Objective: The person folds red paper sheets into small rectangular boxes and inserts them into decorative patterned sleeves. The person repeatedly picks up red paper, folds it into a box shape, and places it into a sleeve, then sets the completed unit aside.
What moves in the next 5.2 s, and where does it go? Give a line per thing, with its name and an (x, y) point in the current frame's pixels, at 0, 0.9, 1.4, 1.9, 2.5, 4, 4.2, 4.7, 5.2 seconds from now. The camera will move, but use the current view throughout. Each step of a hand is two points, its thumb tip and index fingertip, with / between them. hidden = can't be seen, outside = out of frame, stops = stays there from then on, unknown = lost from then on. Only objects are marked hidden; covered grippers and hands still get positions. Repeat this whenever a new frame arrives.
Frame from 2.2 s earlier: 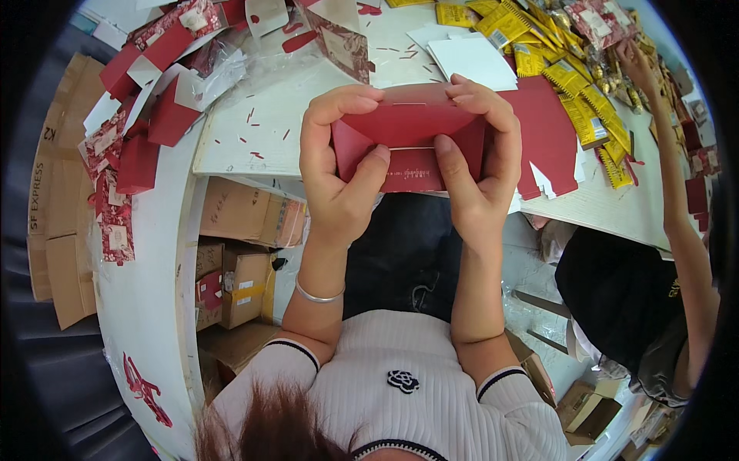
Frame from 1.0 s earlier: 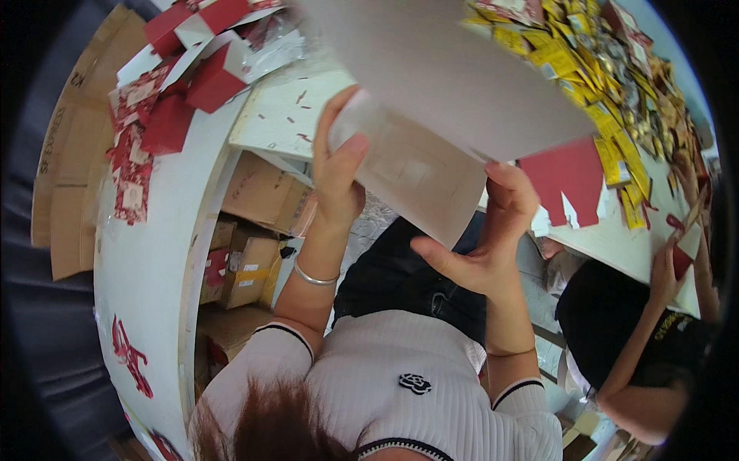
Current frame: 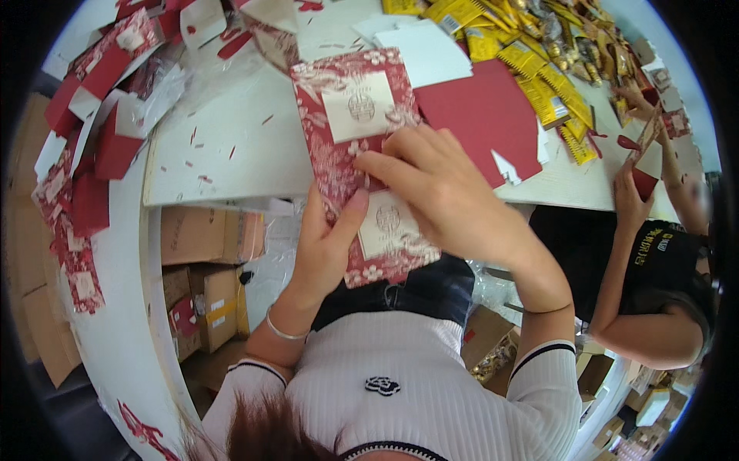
red floral gift box: (364, 161) (357, 135) (352, 126) (360, 135) (360, 135) (360, 135) (360, 135) (355, 148) (361, 168)
red handle strip: hidden hidden (314, 10) outside (445, 247) (419, 250) (430, 156) (372, 138) (373, 159)
left hand: (361, 193)/(351, 158) (307, 166)/(346, 159) (304, 177)/(346, 189) (306, 171)/(329, 190) (422, 215)/(408, 169) (417, 252)/(405, 243) (307, 198)/(301, 174) (372, 175)/(365, 149) (365, 199)/(368, 165)
right hand: (405, 190)/(371, 160) (467, 47)/(461, 39) (313, 12)/(333, 4) outside (515, 299)/(499, 264) (420, 254)/(428, 237) (426, 176)/(428, 160) (386, 140)/(374, 124) (402, 175)/(381, 155)

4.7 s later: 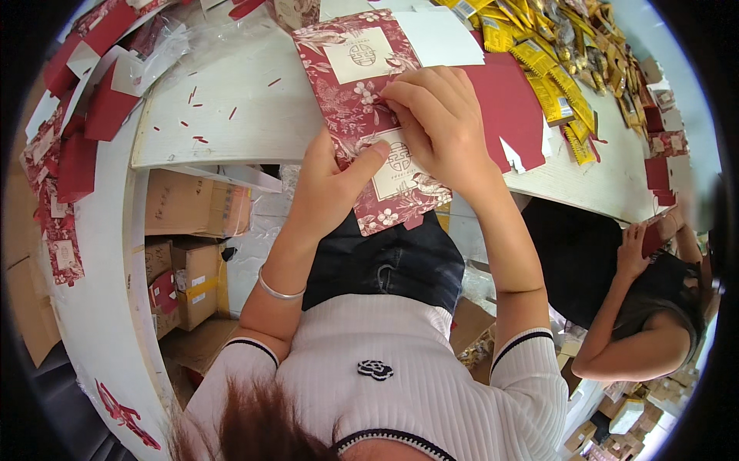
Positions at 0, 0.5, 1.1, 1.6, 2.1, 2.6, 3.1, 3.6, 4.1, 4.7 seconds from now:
red floral gift box: (367, 115) (374, 135) (365, 139) (374, 132) (358, 134) hidden hidden hidden hidden hidden
red handle strip: (387, 107) (388, 127) (398, 112) (379, 109) (369, 79) hidden hidden hidden hidden hidden
red floral gift box: (499, 98) (499, 98) (499, 98) (499, 98) (499, 98) (499, 98) (493, 106) (584, 68) (403, 69) hidden
left hand: (383, 145)/(376, 119) (377, 165)/(381, 133) (325, 127)/(351, 125) (320, 127)/(355, 126) (325, 120)/(301, 119) (246, 125)/(225, 83) (396, 162)/(394, 127) (446, 118)/(356, 23) (281, 65)/(329, 49) (370, 74)/outside
right hand: (400, 112)/(392, 92) (414, 147)/(398, 124) (393, 115)/(384, 90) (400, 124)/(392, 105) (372, 99)/(376, 92) outside (447, 59)/(459, 62) outside/(395, 9) (453, 140)/(414, 72) (431, 85)/outside

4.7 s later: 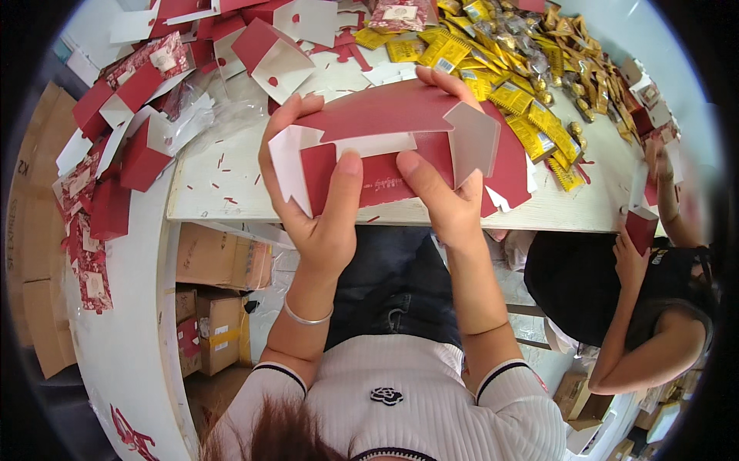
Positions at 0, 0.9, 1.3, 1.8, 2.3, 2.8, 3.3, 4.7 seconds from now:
red floral gift box: (381, 144) (392, 164) (394, 167) (416, 167) (378, 153) (382, 204) (422, 167) (375, 178)
left hand: (356, 156)/(292, 100) (347, 197)/(374, 203) (360, 176)/(347, 142) (353, 191)/(338, 158) (360, 185)/(312, 114) (386, 221)/(332, 169) (417, 230)/(371, 155) (379, 210)/(333, 154)
right hand: (400, 157)/(434, 74) (433, 200)/(438, 155) (409, 197)/(450, 150) (477, 163)/(448, 96) (427, 204)/(424, 155) (446, 220)/(423, 201) (426, 196)/(423, 194) (394, 214)/(389, 188)

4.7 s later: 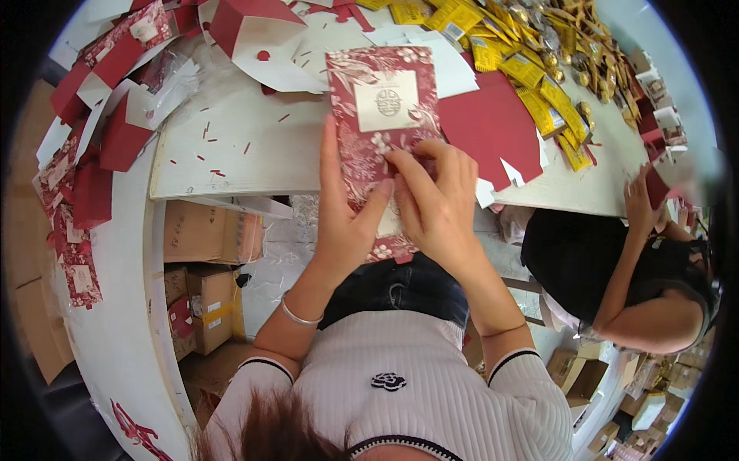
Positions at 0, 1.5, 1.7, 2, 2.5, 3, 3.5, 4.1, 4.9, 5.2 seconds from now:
red floral gift box: (383, 144) (393, 130) (393, 130) (393, 130) (393, 130) (393, 130) (373, 145) (377, 148) (382, 150) (394, 148)
red handle strip: hidden (425, 130) (431, 193) (417, 191) (426, 215) (424, 122) (395, 130) (398, 135) (378, 117) (378, 103)
left hand: (385, 180)/(334, 116) (363, 96)/(396, 99) (397, 149)/(396, 122) (412, 185)/(419, 156) (414, 219)/(410, 207) (337, 148)/(332, 146) (375, 156)/(371, 139) (347, 153)/(365, 146) (341, 142)/(369, 143) (352, 169)/(359, 159)
right hand: (402, 185)/(398, 156) (468, 185)/(454, 146) (447, 220)/(449, 217) (421, 212)/(432, 204) (429, 218)/(436, 199) (418, 119)/(413, 112) (401, 132)/(395, 120) (396, 141)/(385, 127) (379, 123)/(359, 110) (373, 114)/(360, 89)

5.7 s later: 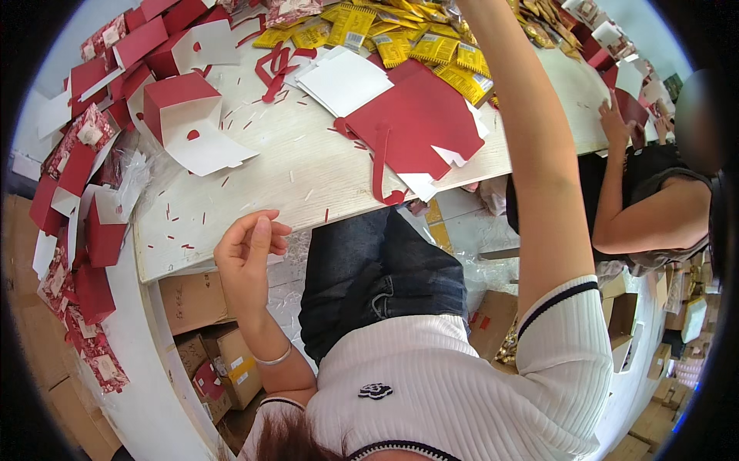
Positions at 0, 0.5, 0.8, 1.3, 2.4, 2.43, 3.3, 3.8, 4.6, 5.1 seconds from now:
red handle strip: (380, 161) (367, 137) (242, 114) (219, 109) (219, 109) (219, 109) (219, 109) (219, 109) hidden hidden
red floral gift box: (406, 121) (406, 121) (384, 138) (249, 276) (84, 381) (93, 362) (204, 274) (164, 302) (222, 222) (256, 244)
left hand: (252, 229)/(263, 222) (354, 177)/(352, 157) (253, 122)/(241, 107) (366, 162)/(265, 111) (222, 194)/(161, 150) (226, 190)/(169, 150) (255, 229)/(247, 220) (257, 224)/(193, 183) (154, 234)/(175, 174) (216, 252)/(207, 236)
right hand: outside (371, 106)/(368, 97) (359, 99)/(368, 90) (260, 93)/(271, 92) (295, 205)/(285, 73) (289, 193)/(286, 72) (322, 178)/(303, 154) (296, 190)/(283, 160) (342, 225)/(292, 134) (330, 215)/(287, 218)

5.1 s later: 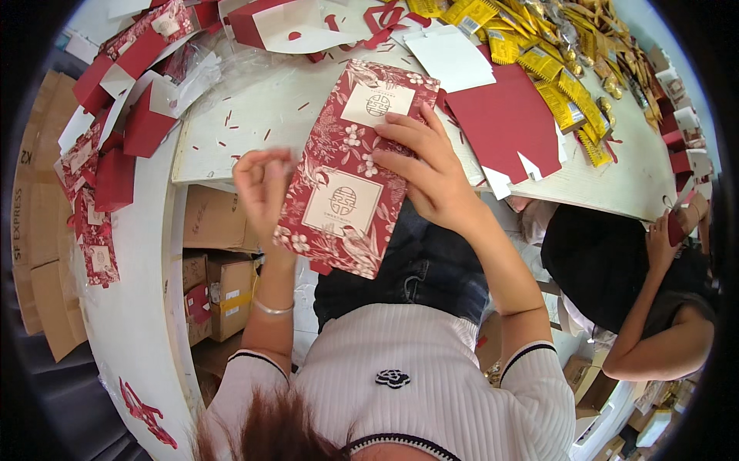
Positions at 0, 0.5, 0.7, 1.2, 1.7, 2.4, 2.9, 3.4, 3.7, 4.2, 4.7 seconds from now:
red floral gift box: (356, 161) (373, 174) (370, 158) (352, 113) (352, 113) (352, 113) (352, 113) (358, 136) (359, 137) (374, 132) (377, 136)
red handle strip: hidden (440, 103) (458, 95) (496, 81) (398, 148) (398, 155) (383, 190) (372, 108) (362, 118) (379, 109) (387, 103)
left hand: (281, 164)/(275, 146) (366, 196)/(360, 161) (344, 176)/(341, 149) (245, 157)/(293, 181) (327, 137)/(365, 122) (388, 177)/(383, 137) (372, 188)/(380, 165) (318, 157)/(327, 155) (355, 153)/(357, 135) (348, 131)/(363, 121) (360, 129)/(371, 118)
right hand: (414, 173)/(376, 157) (402, 193)/(379, 157) (411, 135)/(412, 83) (503, 58)/(498, 61) (485, 161)/(469, 119) (382, 167)/(411, 159) (392, 187)/(399, 166) (368, 104)/(366, 100) (368, 114)/(362, 108) (373, 113)/(365, 105) (389, 107)/(379, 86)

